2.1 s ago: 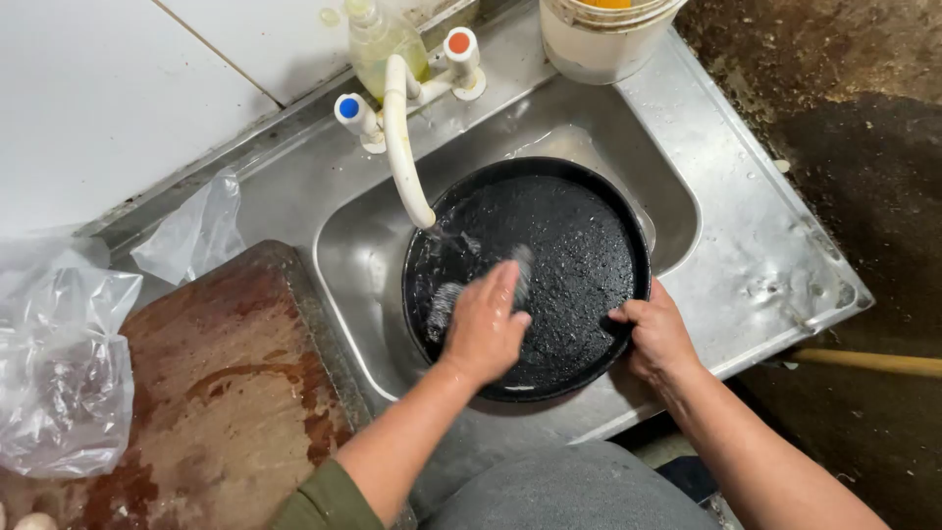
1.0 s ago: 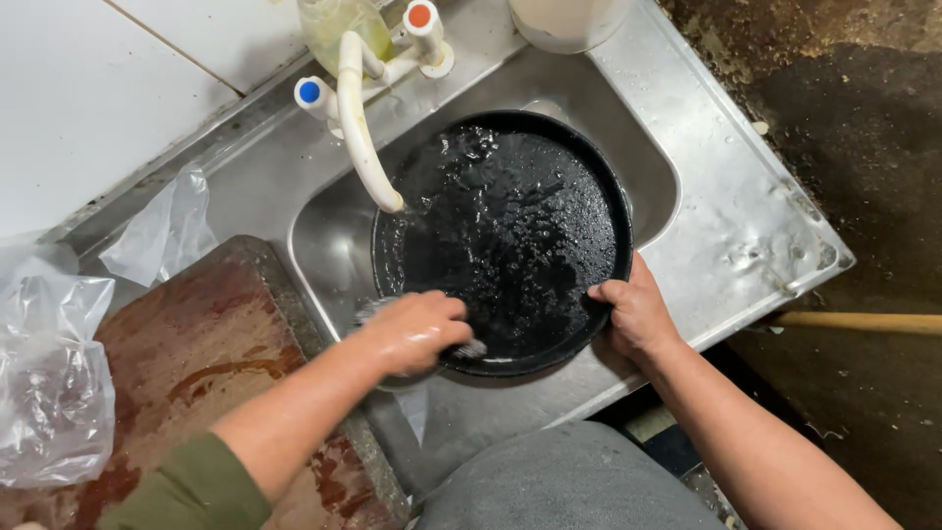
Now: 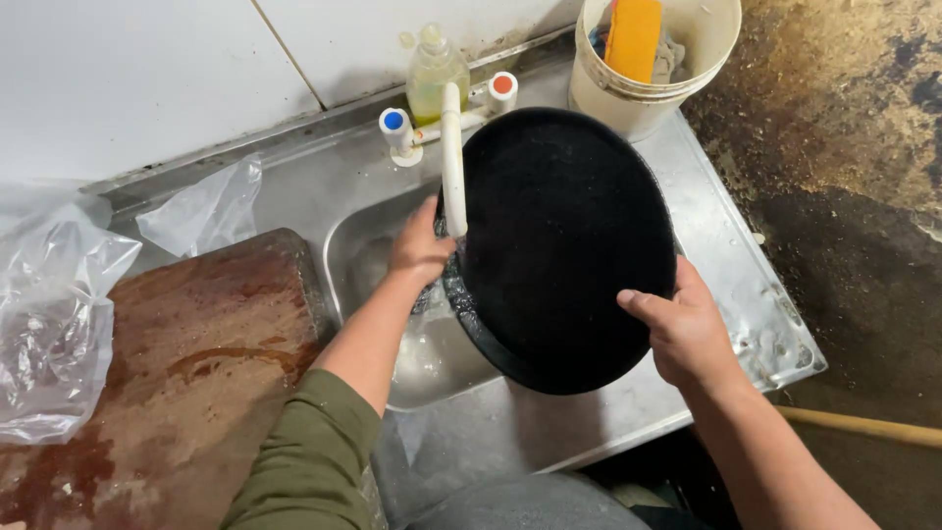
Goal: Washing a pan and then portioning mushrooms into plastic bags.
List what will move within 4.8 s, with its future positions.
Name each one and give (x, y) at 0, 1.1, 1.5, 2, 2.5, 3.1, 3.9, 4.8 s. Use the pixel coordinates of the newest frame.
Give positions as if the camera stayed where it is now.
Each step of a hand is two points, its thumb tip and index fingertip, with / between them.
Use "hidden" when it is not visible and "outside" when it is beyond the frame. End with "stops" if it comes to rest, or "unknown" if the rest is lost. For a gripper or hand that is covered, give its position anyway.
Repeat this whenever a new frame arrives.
round black pan: (556, 250) (547, 248) (546, 247) (547, 248) (545, 256) (541, 257) (562, 281) (707, 198)
steel wool scourer: (433, 291) (395, 266) (383, 244) (387, 254) (397, 285) (420, 299) (453, 320) (487, 261)
left hand: (450, 237)/(432, 195) (452, 233)/(449, 227) (445, 219)/(445, 212) (461, 241)/(458, 240) (458, 289)/(468, 286) (459, 282)/(473, 278) (476, 291)/(472, 270) (482, 253)/(478, 236)
right hand: (619, 297)/(618, 252) (604, 327)/(619, 275) (604, 331)/(619, 279) (604, 335)/(618, 282) (607, 334)/(619, 281) (604, 337)/(614, 284) (627, 348)/(624, 303) (765, 314)/(779, 308)

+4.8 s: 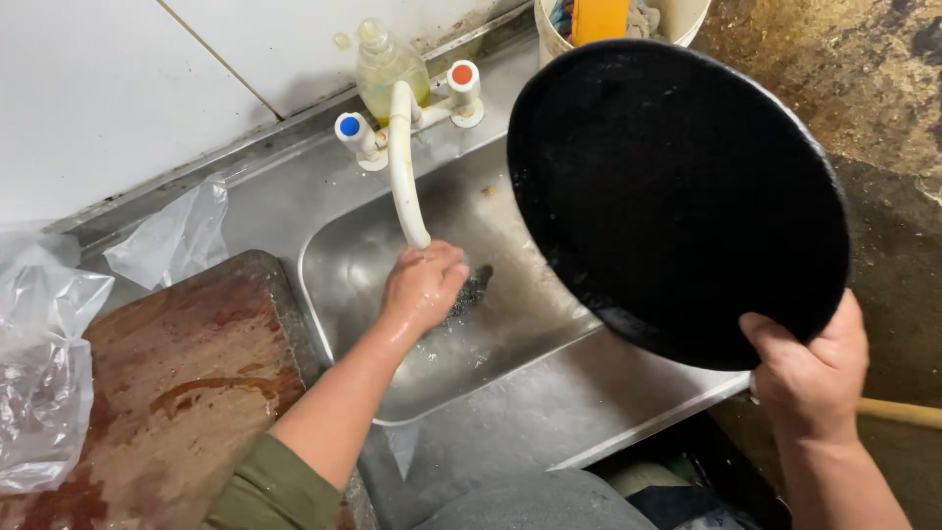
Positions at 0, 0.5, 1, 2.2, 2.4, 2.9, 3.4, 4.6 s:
round black pan: (677, 203) (757, 244) (784, 285) (780, 313) (774, 307) (767, 315) (747, 223) (815, 258)
white tap knob with red cap: (462, 78) (463, 58) (477, 43) (477, 60) stops
left hand: (461, 272)/(456, 254) (473, 121)/(482, 95) (498, 79)/(491, 66) (541, 262)/(543, 252) (548, 251)/(542, 247) (469, 210)/(472, 203) (507, 250)/(510, 245) (571, 239)/(572, 229)
right hand: (747, 321)/(759, 315) (831, 361)/(828, 373) (876, 414)/(896, 418) (916, 449)/(930, 455) (923, 442)/(936, 448) (869, 445)/(879, 450) (833, 335)/(838, 333) (864, 369)/(861, 380)

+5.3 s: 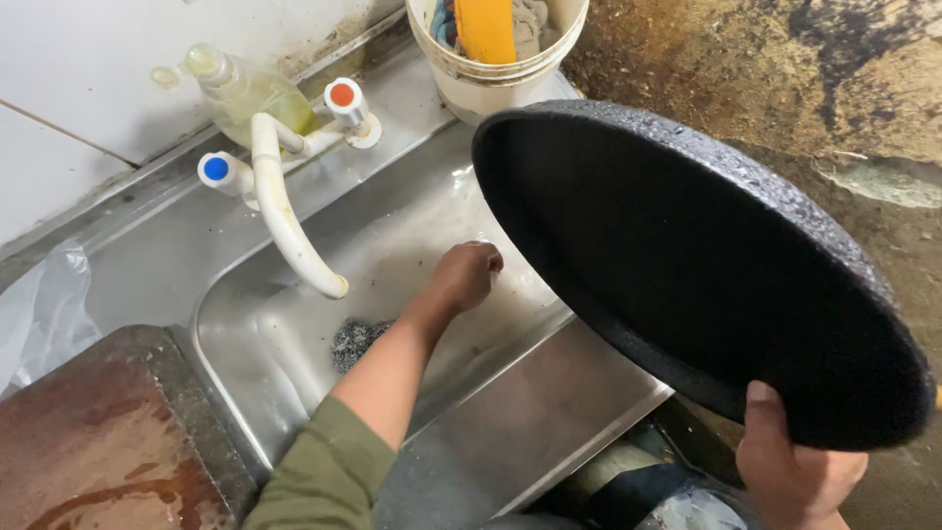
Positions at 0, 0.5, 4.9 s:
round black pan: (704, 275) (678, 237) hidden
left hand: (484, 271)/(494, 265) (646, 487)/(685, 479) outside
right hand: (764, 385)/(767, 390) (759, 360)/(774, 347) unknown

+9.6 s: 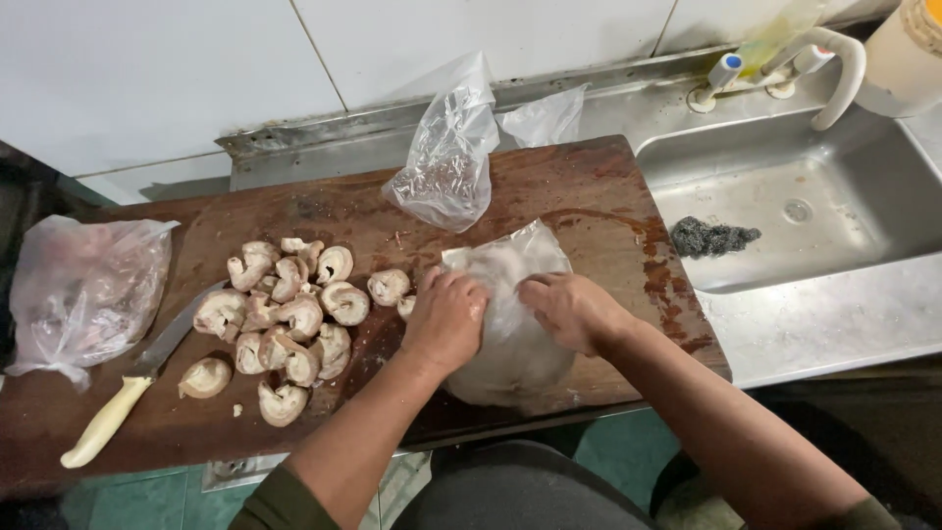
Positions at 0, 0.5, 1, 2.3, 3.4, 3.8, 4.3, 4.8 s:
cloudy soiled plastic bag: (505, 312) (513, 311) (538, 293) (548, 310) (541, 292) (546, 286) (609, 256) (584, 259)
white paper tray: hidden hidden hidden hidden hidden hidden (501, 268) (442, 219)
flat translucent plastic sheet: hidden hidden hidden hidden hidden hidden (477, 263) (416, 240)
left hand: (479, 303)/(484, 294) (504, 320)/(499, 312) (498, 365)/(476, 360) (545, 377)/(549, 363) (571, 372)/(582, 314) (540, 303)/(547, 293) (434, 231)/(443, 221) (390, 250)/(399, 241)
right hand: (539, 314)/(527, 302) (555, 340)/(549, 338) (588, 328)/(611, 313) (638, 340)/(631, 345) (622, 331)/(619, 329) (604, 319)/(595, 303) (672, 254)/(671, 259) (657, 259)/(676, 226)

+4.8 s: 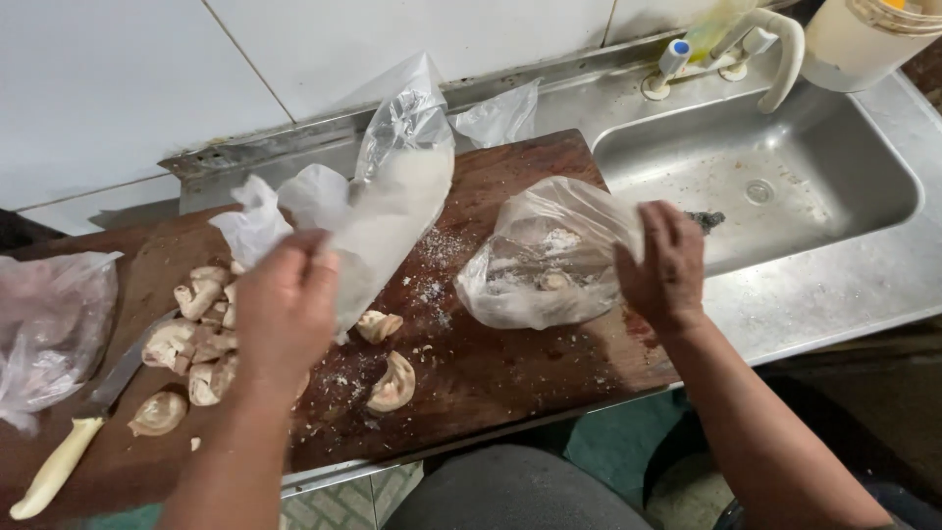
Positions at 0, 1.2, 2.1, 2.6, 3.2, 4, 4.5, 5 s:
cloudy soiled plastic bag: (548, 255) (586, 241) (594, 247) (594, 247) (771, 295) hidden hidden hidden
white paper tray: (390, 228) (466, 306) (466, 306) (466, 306) (466, 306) (479, 316) (404, 340) (404, 340)
flat translucent plastic sheet: (368, 250) (430, 324) (433, 326) (449, 329) (475, 341) (465, 330) (439, 311) (462, 315)
crumpled whitish plastic sheet: (287, 209) (310, 219) stops
pale mushroom piece: (378, 325) (378, 325) (365, 326) (356, 331) stops
left hand: (334, 265)/(345, 254) (337, 329)/(319, 295) (303, 339)/(304, 312) (359, 295)/(347, 268) (449, 340)/(443, 311) (473, 402)/(489, 393) (404, 350)/(420, 329) (464, 429)/(447, 390)
right hand: (616, 249)/(632, 215) (565, 280)/(570, 268) (366, 318)/(368, 295) (422, 287)/(425, 270) (866, 341)/(875, 333) (531, 306)/(533, 279) (543, 262)/(541, 244) (423, 338)/(419, 290)

